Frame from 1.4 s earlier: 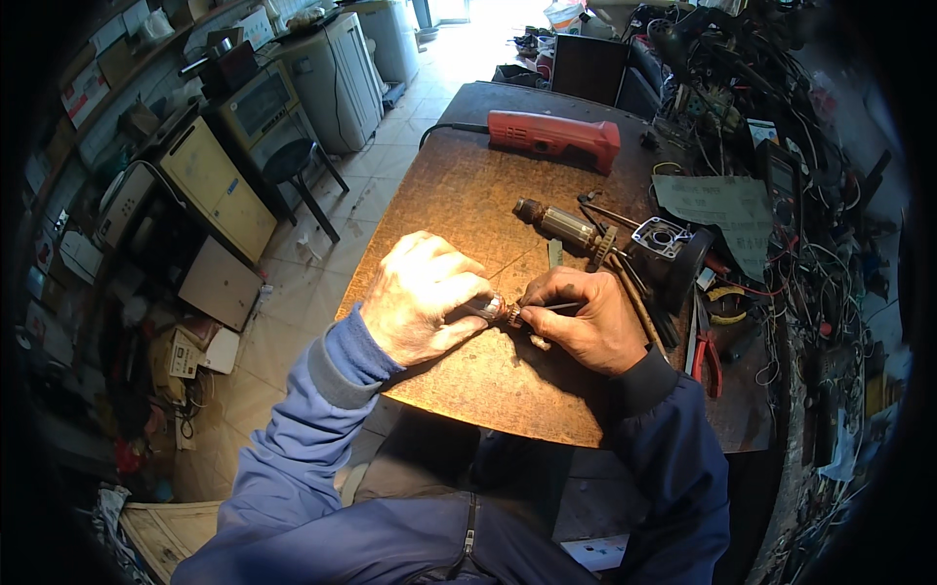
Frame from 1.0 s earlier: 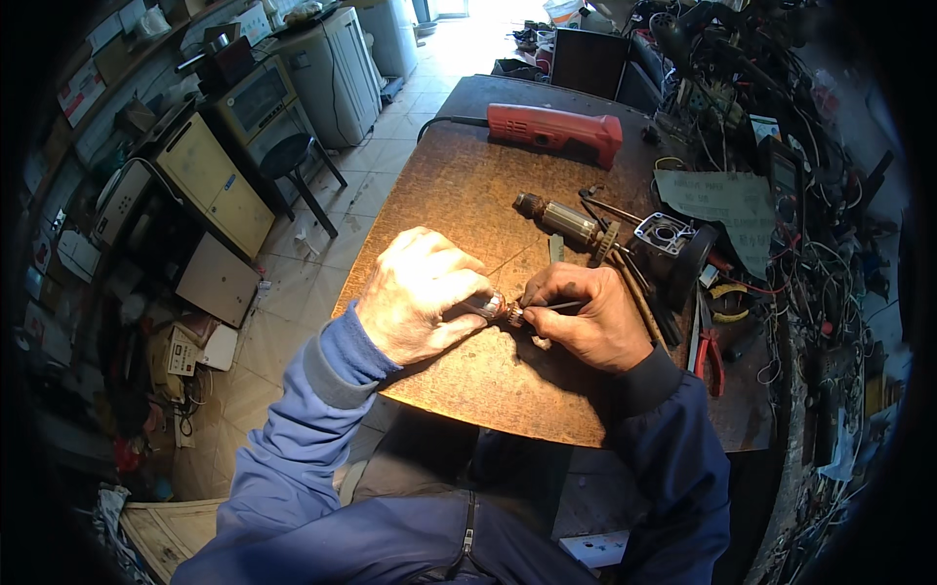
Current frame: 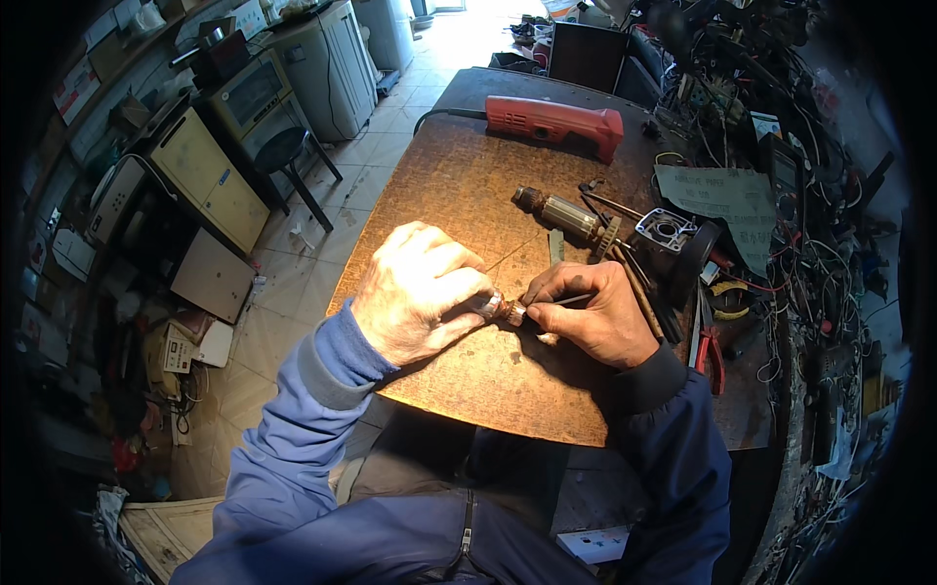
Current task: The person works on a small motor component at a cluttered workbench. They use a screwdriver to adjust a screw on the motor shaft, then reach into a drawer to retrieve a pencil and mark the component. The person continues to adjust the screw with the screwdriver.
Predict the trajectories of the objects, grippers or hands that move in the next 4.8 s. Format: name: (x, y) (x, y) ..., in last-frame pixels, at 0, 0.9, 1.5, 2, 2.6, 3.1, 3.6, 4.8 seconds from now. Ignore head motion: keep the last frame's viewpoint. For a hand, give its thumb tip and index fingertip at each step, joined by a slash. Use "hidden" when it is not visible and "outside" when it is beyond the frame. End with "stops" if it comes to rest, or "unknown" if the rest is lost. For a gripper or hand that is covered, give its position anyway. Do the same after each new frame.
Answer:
small motor armature with copper commutator: (486, 304) (485, 303) (493, 304) (477, 290) (478, 270) (472, 265) (466, 261) (487, 279)
thin metal scraping tool: (564, 300) (564, 301) (576, 281) (565, 282) (552, 284) stops
wooden drawer: hidden hidden hidden hidden (669, 418) (663, 414) (649, 470) (643, 482)
left hand: (481, 321)/(482, 292) (483, 319)/(482, 292) (480, 323)/(487, 296) (467, 306)/(471, 281) (471, 284)/(474, 255) (467, 276)/(473, 250) (455, 271)/(466, 244) (485, 293)/(487, 264)
right hand: (531, 312)/(530, 311) (534, 314)/(540, 319) (545, 285)/(544, 288) (544, 280)/(555, 255) (662, 429)/(658, 424) (700, 430)/(694, 422) (672, 521)/(673, 511) (702, 482)/(705, 472)

